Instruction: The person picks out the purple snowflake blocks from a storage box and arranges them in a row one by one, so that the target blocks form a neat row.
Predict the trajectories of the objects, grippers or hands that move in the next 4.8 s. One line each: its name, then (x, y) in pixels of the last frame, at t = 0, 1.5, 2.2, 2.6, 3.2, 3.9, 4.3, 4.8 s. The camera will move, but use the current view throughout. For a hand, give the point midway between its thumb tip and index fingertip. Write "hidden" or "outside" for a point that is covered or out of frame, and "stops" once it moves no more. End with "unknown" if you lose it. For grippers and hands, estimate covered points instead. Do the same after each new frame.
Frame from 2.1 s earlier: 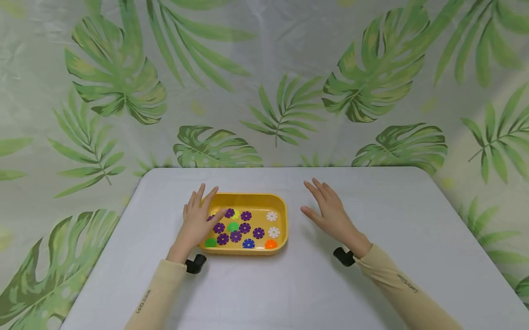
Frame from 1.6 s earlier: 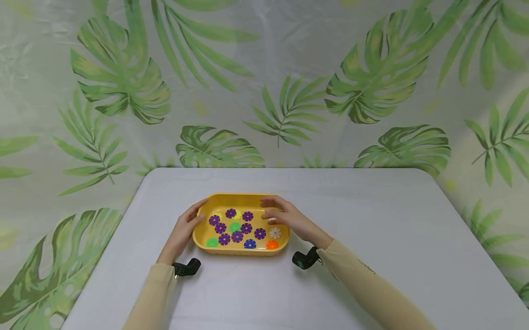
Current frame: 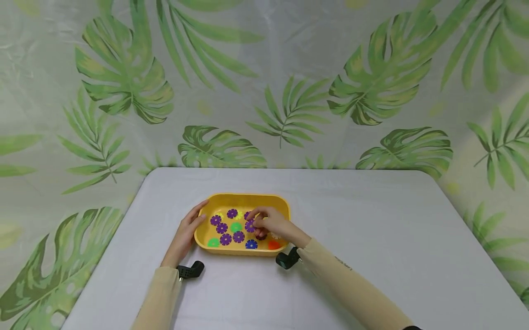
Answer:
purple snowflake block: (250, 226) (304, 221) stops
purple snowflake block: (261, 236) (261, 236) (261, 236) (260, 234) (258, 230) (318, 218) (318, 222) (318, 223)
right hand: (255, 221) (298, 203) (259, 227) (260, 233) (260, 224) (322, 212) (323, 216) (287, 198)

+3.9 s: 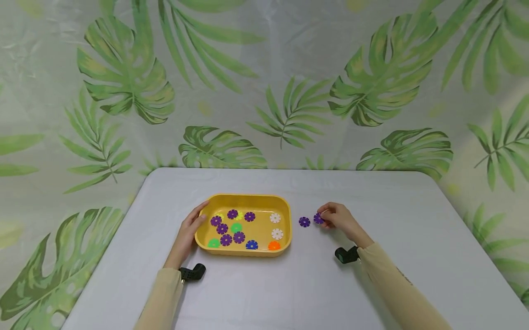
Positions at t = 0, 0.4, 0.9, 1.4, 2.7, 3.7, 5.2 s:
purple snowflake block: (250, 216) (250, 216) (250, 216) (250, 216) (277, 207) (334, 223) (335, 223)
right hand: (322, 213) (323, 216) (288, 198) (253, 208) (279, 204) (336, 215) (240, 234)

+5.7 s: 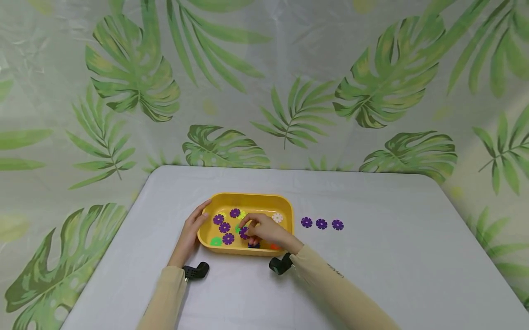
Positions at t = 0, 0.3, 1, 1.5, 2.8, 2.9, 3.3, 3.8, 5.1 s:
purple snowflake block: (245, 233) (265, 222) (342, 224) (353, 225) stops
purple snowflake block: (228, 238) (228, 238) (228, 238) (228, 238) (228, 238) (228, 238) (230, 240) (236, 238) (366, 227)
right hand: (248, 229) (268, 218) (345, 218) (357, 221) (233, 232) (230, 234) (231, 239) (237, 233) (368, 221)

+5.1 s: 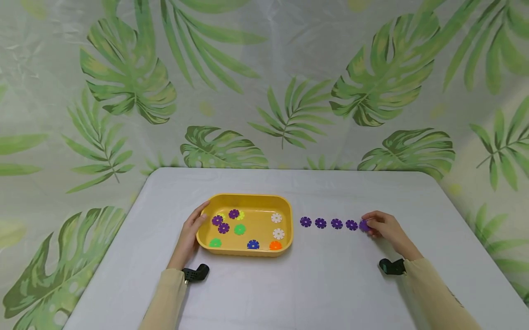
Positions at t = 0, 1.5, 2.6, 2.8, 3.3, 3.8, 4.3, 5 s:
purple snowflake block: (223, 228) (223, 228) (220, 233) (226, 228) (278, 213) (345, 211) (383, 223) (384, 227)
right hand: (366, 219) (230, 223) (224, 227) (231, 223) (281, 208) (347, 206) (384, 218) (355, 203)

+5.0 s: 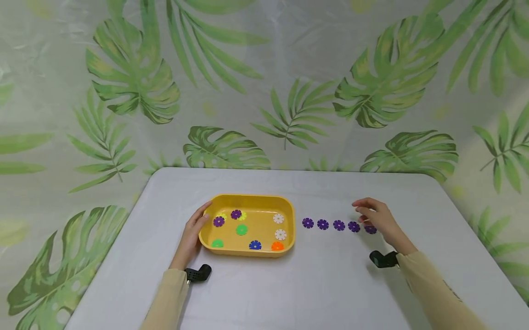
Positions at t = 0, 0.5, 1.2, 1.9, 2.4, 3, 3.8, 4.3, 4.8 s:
purple snowflake block: (236, 214) (236, 214) (234, 214) (241, 212) (287, 207) (364, 215) (405, 232) stops
right hand: (357, 205) (275, 200) (238, 210) (244, 211) (288, 206) (363, 211) (405, 229) (366, 207) (275, 203)

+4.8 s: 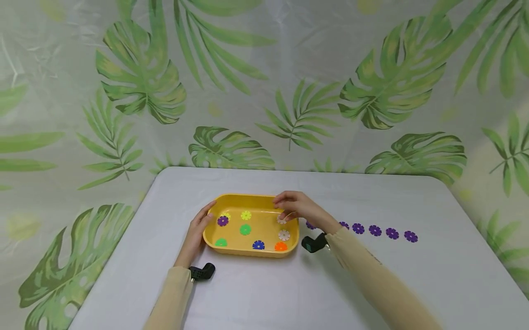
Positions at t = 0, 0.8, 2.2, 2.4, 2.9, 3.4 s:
purple snowflake block: (222, 221) (222, 221) (244, 216) (264, 213) (327, 212) (388, 227)
right hand: (279, 203) (226, 215) (248, 211) (267, 207) (330, 207) (391, 222)

